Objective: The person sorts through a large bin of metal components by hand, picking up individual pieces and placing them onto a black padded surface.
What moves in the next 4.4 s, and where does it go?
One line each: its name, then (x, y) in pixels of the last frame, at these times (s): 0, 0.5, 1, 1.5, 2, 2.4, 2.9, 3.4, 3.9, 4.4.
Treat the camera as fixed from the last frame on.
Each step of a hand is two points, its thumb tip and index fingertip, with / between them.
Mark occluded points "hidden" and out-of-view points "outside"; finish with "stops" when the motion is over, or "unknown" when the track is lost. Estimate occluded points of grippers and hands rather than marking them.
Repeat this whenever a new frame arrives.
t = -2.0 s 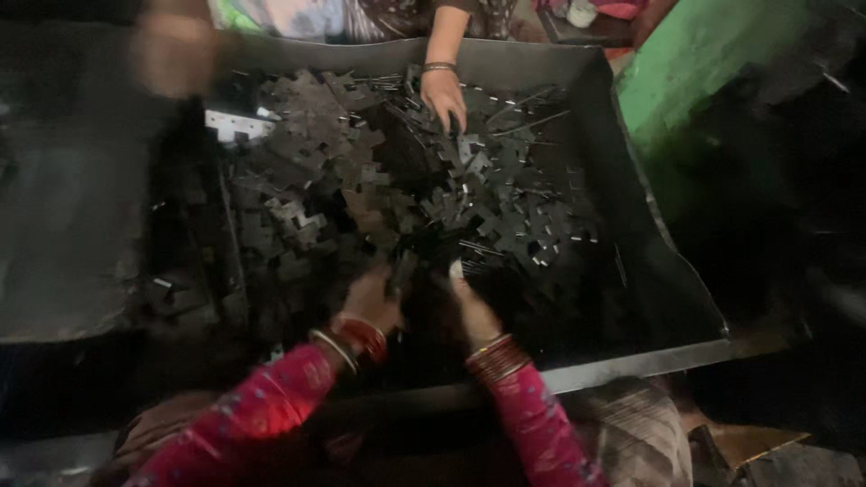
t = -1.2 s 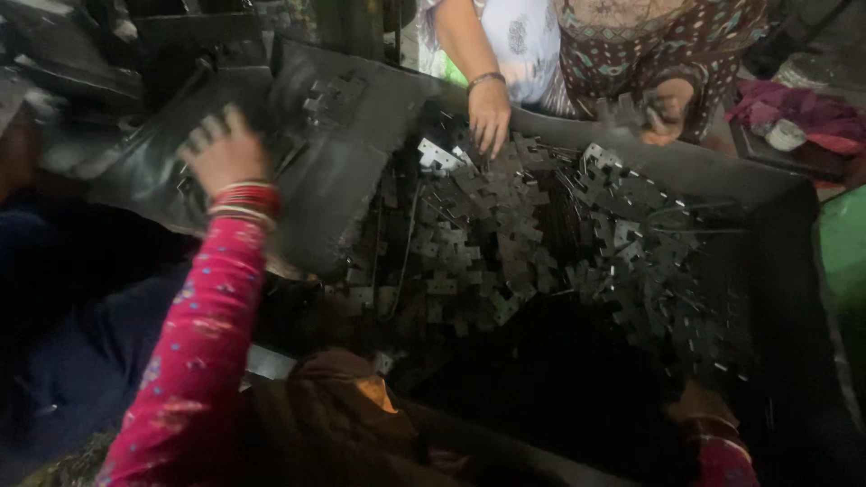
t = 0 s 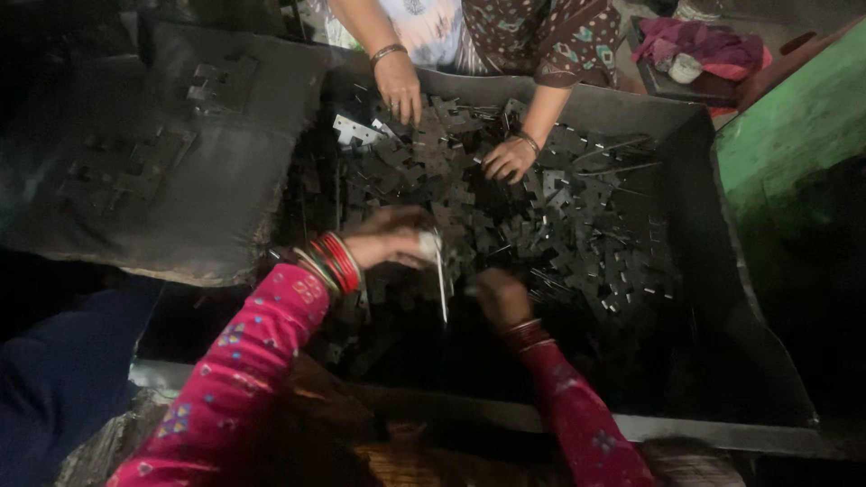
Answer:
notched metal hinge plate: (483, 289) (506, 313) hidden hidden hidden hidden hidden hidden hidden hidden
notched metal hinge plate: (440, 271) (447, 281) (413, 237) (172, 156) (162, 190) (162, 190) (162, 190) hidden hidden hidden
notched metal hinge plate: hidden hidden hidden hidden (636, 279) (513, 273) (549, 275) (486, 325) hidden hidden
notched metal hinge plate: hidden hidden hidden hidden hidden (416, 233) (404, 221) (477, 320) (243, 161) (118, 179)
left hand: (431, 244)/(439, 227) (452, 267)/(438, 268) (412, 254)/(406, 233) (220, 165)/(186, 130) (406, 264)/(403, 253) (406, 240)/(406, 237) (397, 209)/(374, 187) (471, 338)/(471, 313) (256, 174)/(255, 169) (230, 114)/(173, 78)
right hand: (473, 293)/(468, 287) (522, 299)/(512, 300) (542, 319)/(566, 324) (579, 316)/(603, 290) (639, 316)/(629, 282) (493, 281)/(495, 275) (532, 273)/(534, 265) (506, 307)/(494, 298) (571, 354)/(579, 341) (563, 369)/(558, 335)

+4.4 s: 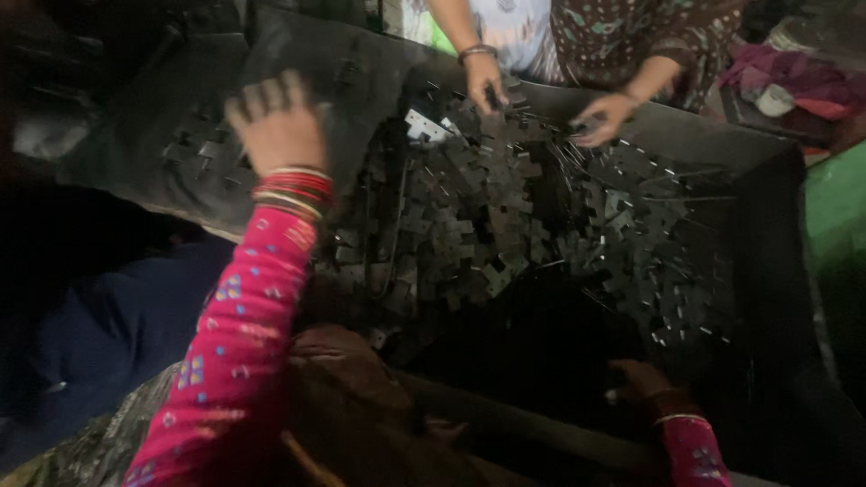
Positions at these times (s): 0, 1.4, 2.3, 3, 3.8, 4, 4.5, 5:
notched metal hinge plate: hidden (481, 214) (279, 130) (288, 165) stops
notched metal hinge plate: hidden hidden hidden (600, 354) (496, 302) (569, 304) (540, 325) hidden
notched metal hinge plate: hidden hidden hidden hidden (497, 262) (487, 249) (525, 312) (237, 127)
left hand: (326, 107)/(284, 70) (477, 199)/(481, 196) (293, 133)/(292, 136) (444, 259)/(437, 263) (500, 254)/(500, 231) (491, 219)/(494, 229) (521, 356)/(526, 315) (262, 135)/(259, 135)
right hand: (605, 395)/(603, 359) (646, 310)/(629, 304) (627, 401)/(627, 391) (610, 363)/(611, 344) (483, 304)/(501, 299) (549, 306)/(555, 297) (565, 316)/(534, 316) (608, 323)/(619, 298)

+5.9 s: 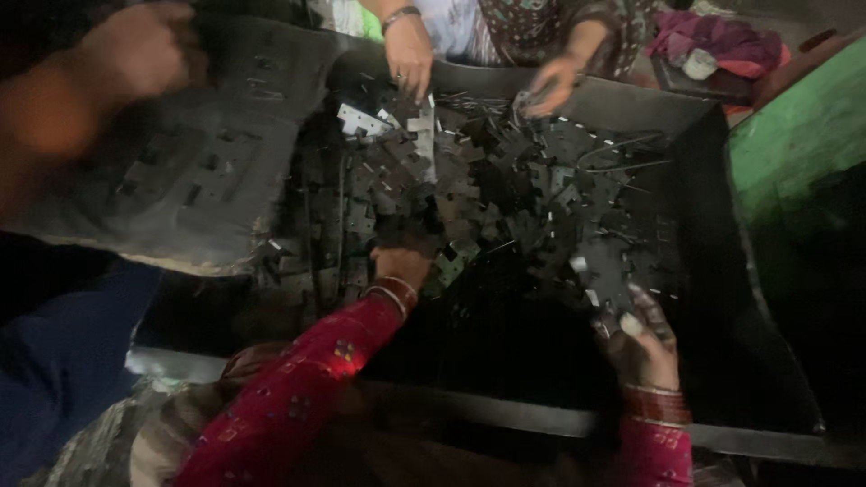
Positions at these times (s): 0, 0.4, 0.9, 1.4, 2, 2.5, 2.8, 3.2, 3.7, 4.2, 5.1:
notched metal hinge plate: (609, 277) (534, 280) (577, 278) (548, 318) hidden hidden hidden hidden hidden hidden hidden
notched metal hinge plate: hidden (435, 255) (469, 237) (489, 249) (492, 278) (330, 149) (186, 135) (219, 158) (219, 158) hidden hidden
notched metal hinge plate: hidden hidden hidden hidden hidden (595, 293) (552, 292) (549, 311) (607, 300) (525, 302) hidden
left hand: (413, 276)/(408, 269) (442, 283)/(440, 276) (453, 249)/(462, 221) (453, 212)/(485, 227) (473, 292)/(479, 274) (346, 184)/(346, 188) (208, 139)/(210, 146) (440, 260)/(439, 255) (447, 283)/(455, 267) (509, 314)/(496, 280) (412, 216)/(412, 222)
right hand: (622, 323)/(624, 287) (519, 287)/(517, 283) (550, 287)/(556, 274) (556, 306)/(546, 297) (530, 287)/(542, 268) (600, 267)/(602, 268) (538, 294)/(557, 284) (529, 315)/(529, 318) (574, 298)/(576, 285) (534, 297)/(526, 293) (562, 298)/(572, 282)

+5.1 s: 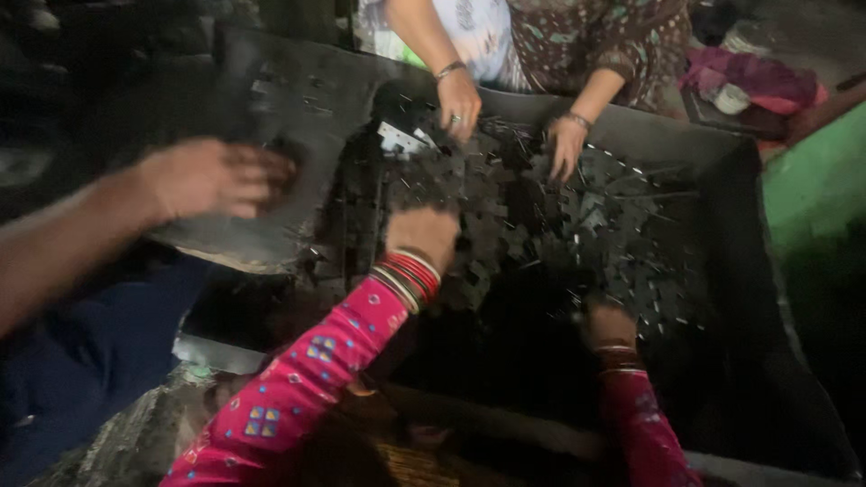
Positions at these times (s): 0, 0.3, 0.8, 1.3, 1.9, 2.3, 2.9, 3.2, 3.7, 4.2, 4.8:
notched metal hinge plate: hidden (681, 303) (547, 332) (635, 329) (538, 337) hidden hidden hidden hidden hidden hidden
notched metal hinge plate: hidden hidden (467, 266) (525, 319) (484, 293) (493, 275) (478, 234) (222, 142) (237, 186) stops
notched metal hinge plate: hidden hidden hidden hidden hidden hidden hidden hidden (597, 318) (533, 318) (588, 333)
left hand: (440, 233)/(439, 238) (455, 301)/(453, 303) (471, 310)/(475, 279) (523, 334)/(531, 291) (499, 278)/(495, 269) (477, 280)/(482, 264) (459, 249)/(480, 239) (250, 148)/(249, 156) (453, 284)/(447, 287) (456, 271)/(447, 274) (478, 257)/(469, 240)
right hand: (580, 322)/(590, 306) (693, 337)/(696, 316) (532, 338)/(540, 318) (670, 314)/(651, 306) (562, 321)/(542, 312) (558, 322)/(568, 322) (595, 323)/(611, 304) (590, 324)/(601, 309) (598, 318)/(595, 299) (509, 324)/(528, 335) (591, 312)/(583, 307)

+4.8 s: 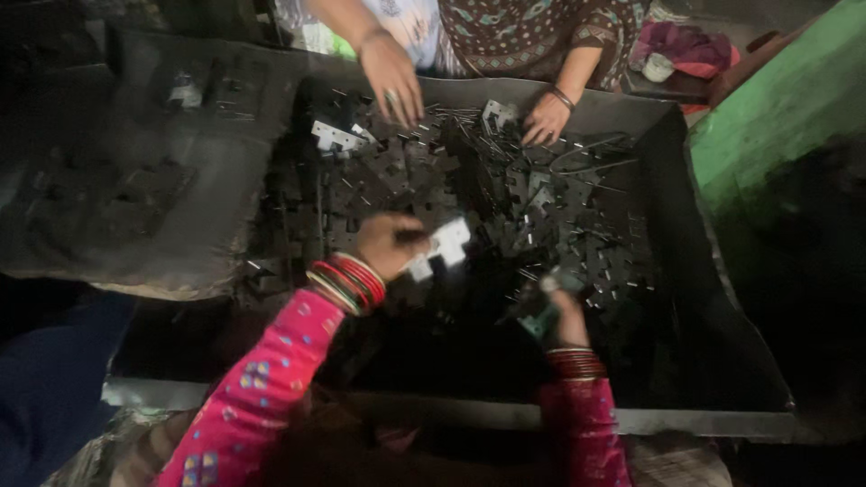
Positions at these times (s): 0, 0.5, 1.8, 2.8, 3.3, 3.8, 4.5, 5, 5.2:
notched metal hinge plate: (548, 308) (517, 325) hidden hidden hidden hidden hidden hidden hidden
notched metal hinge plate: (438, 248) (434, 235) (156, 187) (156, 187) (156, 187) hidden hidden hidden hidden
notched metal hinge plate: hidden hidden hidden (428, 243) (423, 194) (463, 328) (486, 321) (380, 180) (155, 137)
notched metal hinge plate: hidden hidden hidden (474, 297) (555, 272) (480, 321) hidden hidden hidden
left hand: (431, 245)/(421, 229) (413, 225)/(423, 216) (419, 236)/(414, 229) (427, 279)/(422, 268) (384, 198)/(393, 179) (470, 344)/(458, 304) (469, 330)/(476, 315) (364, 216)/(366, 221) (196, 148)/(203, 158)
right hand: (550, 288)/(542, 284) (531, 305)/(506, 291) (583, 327)/(601, 321) (458, 302)/(472, 302) (538, 274)/(532, 270) (493, 302)/(472, 301) (577, 310)/(581, 305) (554, 297)/(564, 285) (558, 304)/(563, 292)

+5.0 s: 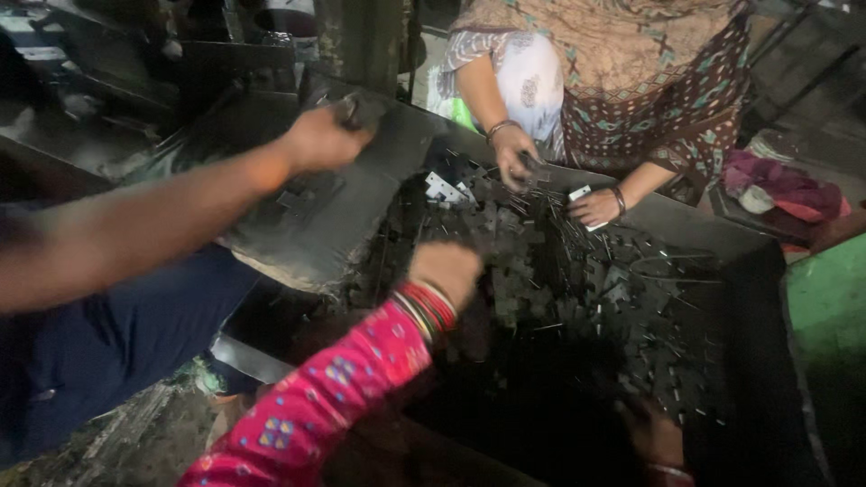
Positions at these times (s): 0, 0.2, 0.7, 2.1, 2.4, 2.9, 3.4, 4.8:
notched metal hinge plate: (484, 246) (328, 173) (298, 201) hidden hidden hidden hidden hidden
notched metal hinge plate: hidden hidden hidden hidden (627, 391) (614, 405) (560, 393) hidden
notched metal hinge plate: hidden hidden hidden hidden (473, 306) (535, 386) (535, 384) (323, 197)
left hand: (462, 273)/(461, 277) (350, 187)/(351, 195) (449, 252)/(444, 256) (474, 343)/(489, 321) (480, 354)/(490, 326) (540, 369)/(541, 355) (531, 400)/(531, 377) (488, 351)/(489, 344)
right hand: (617, 406)/(629, 397) (620, 414)/(627, 403) (629, 419)/(635, 400) (504, 384)/(507, 373) (629, 377)/(621, 368) (610, 393)/(600, 380) (583, 386)/(567, 370) (599, 394)/(602, 386)

